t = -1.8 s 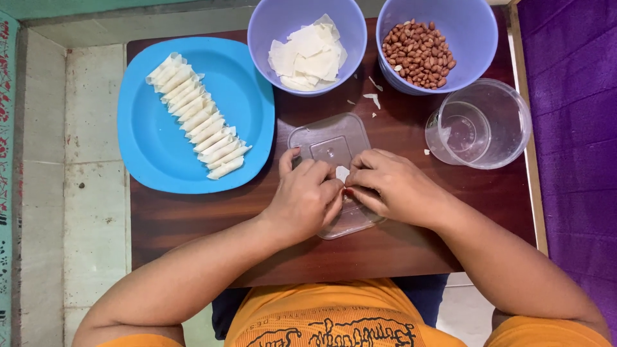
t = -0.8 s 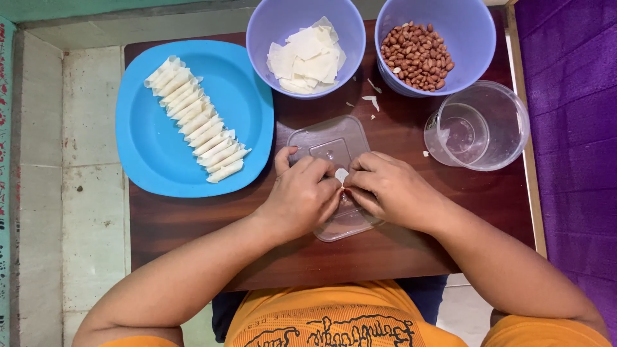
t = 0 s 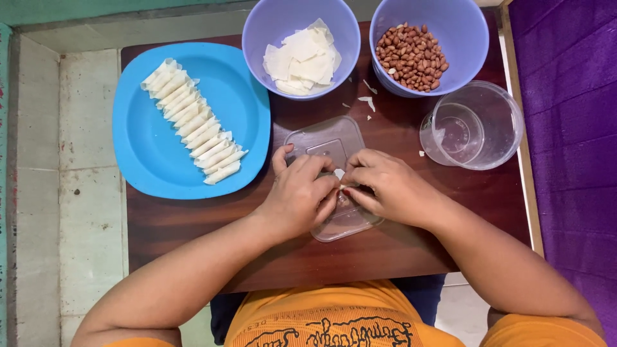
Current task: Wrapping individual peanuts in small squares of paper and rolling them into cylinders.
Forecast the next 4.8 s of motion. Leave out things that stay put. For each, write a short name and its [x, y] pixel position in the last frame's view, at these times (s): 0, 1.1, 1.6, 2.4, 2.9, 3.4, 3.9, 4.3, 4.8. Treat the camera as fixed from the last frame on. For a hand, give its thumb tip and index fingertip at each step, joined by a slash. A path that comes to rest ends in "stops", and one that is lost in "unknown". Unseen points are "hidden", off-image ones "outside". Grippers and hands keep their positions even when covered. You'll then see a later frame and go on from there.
white paper wrapper: [339, 177] [340, 179] [338, 179] [340, 185] [345, 205] [338, 200] [338, 194] [289, 165] [183, 112]
left hand: [337, 188]/[335, 184] [338, 184]/[334, 181] [338, 180]/[334, 178] [335, 188]/[332, 187] [333, 212]/[341, 205] [328, 211]/[329, 202] [325, 208]/[327, 200] [276, 175]/[283, 174] [177, 124]/[179, 120]
right hand: [351, 192]/[353, 187] [347, 188]/[353, 182] [346, 184]/[348, 179] [344, 187]/[347, 186] [347, 211]/[348, 216] [339, 216]/[331, 194] [339, 203]/[335, 194] [336, 196]/[329, 177] [336, 188]/[331, 170]

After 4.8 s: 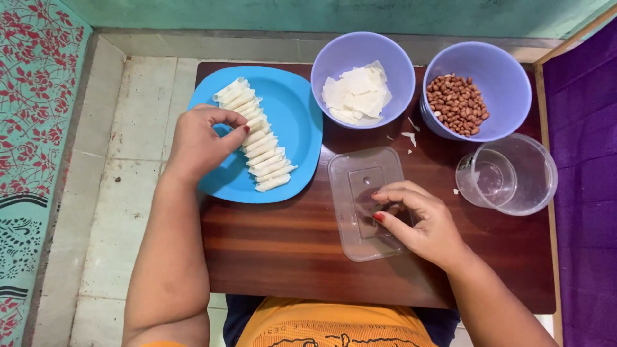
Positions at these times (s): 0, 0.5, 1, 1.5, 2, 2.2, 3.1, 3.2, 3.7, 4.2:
left hand: [240, 132]/[243, 129] [246, 129]/[248, 131] [246, 128]/[249, 130] [247, 127]/[249, 130] [247, 129]/[250, 131] [247, 129]/[251, 129] [245, 128]/[250, 124] [248, 130]/[250, 125] [252, 133]/[255, 131] [252, 124]/[254, 124]
right hand: [378, 216]/[376, 199] [373, 216]/[370, 203] [373, 218]/[368, 204] [373, 219]/[369, 207] stops

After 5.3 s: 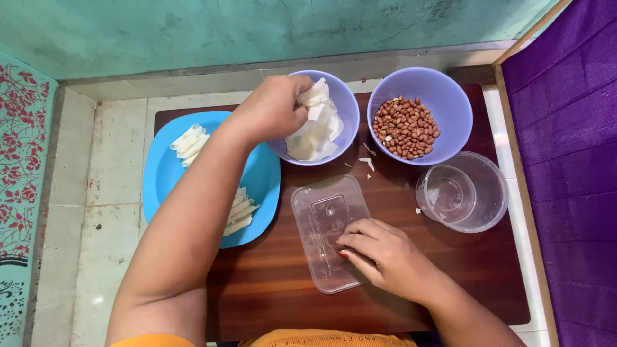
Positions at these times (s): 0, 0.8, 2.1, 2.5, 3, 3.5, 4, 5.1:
white paper wrapper: hidden hidden hidden hidden [322, 109] [329, 197] [329, 229] [333, 228]
left hand: [295, 112]/[306, 100] [320, 133]/[315, 116] [297, 109]/[307, 95] [317, 134]/[321, 125] [318, 113]/[321, 110] [313, 195]/[321, 189] [322, 259]/[314, 244] [344, 268]/[338, 235]
right hand: [347, 254]/[341, 243] [348, 253]/[342, 242] [349, 252]/[343, 241] [350, 251]/[344, 240] [348, 253]/[344, 243] [360, 240]/[357, 232] [359, 246]/[349, 236] [366, 201]/[343, 190]

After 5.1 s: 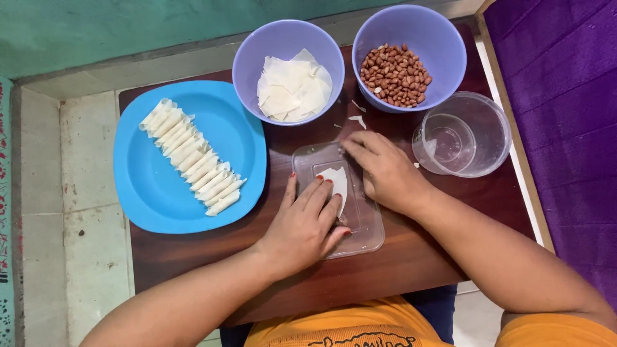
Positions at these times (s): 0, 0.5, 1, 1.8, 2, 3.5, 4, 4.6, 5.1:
left hand: [350, 226]/[340, 193] [349, 223]/[341, 200] [349, 224]/[341, 199] [342, 219]/[331, 192] [342, 217]/[333, 194] [341, 212]/[334, 192] [335, 209]/[337, 198] stops
right hand: [366, 154]/[340, 146] [366, 151]/[341, 148] [322, 166]/[322, 135] [342, 176]/[340, 168] [341, 182]/[342, 173] [428, 55]/[403, 45] [436, 62]/[416, 57] [401, 69]/[387, 61] [425, 81]/[411, 78]

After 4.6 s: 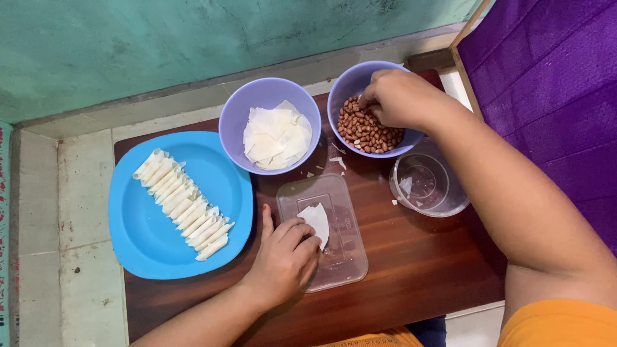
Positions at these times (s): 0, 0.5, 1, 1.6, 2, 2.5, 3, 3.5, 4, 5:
pinch of peanuts: hidden hidden [383, 127] [333, 231] [322, 238] [324, 241] hidden hidden hidden hidden
right hand: [379, 110]/[365, 102] [401, 122]/[389, 119] [392, 128]/[382, 119] [341, 236]/[344, 233] [330, 239]/[334, 238] [331, 239]/[334, 239] [332, 246]/[335, 239] [334, 244]/[336, 240] [336, 243]/[335, 240] [339, 232]/[335, 239]

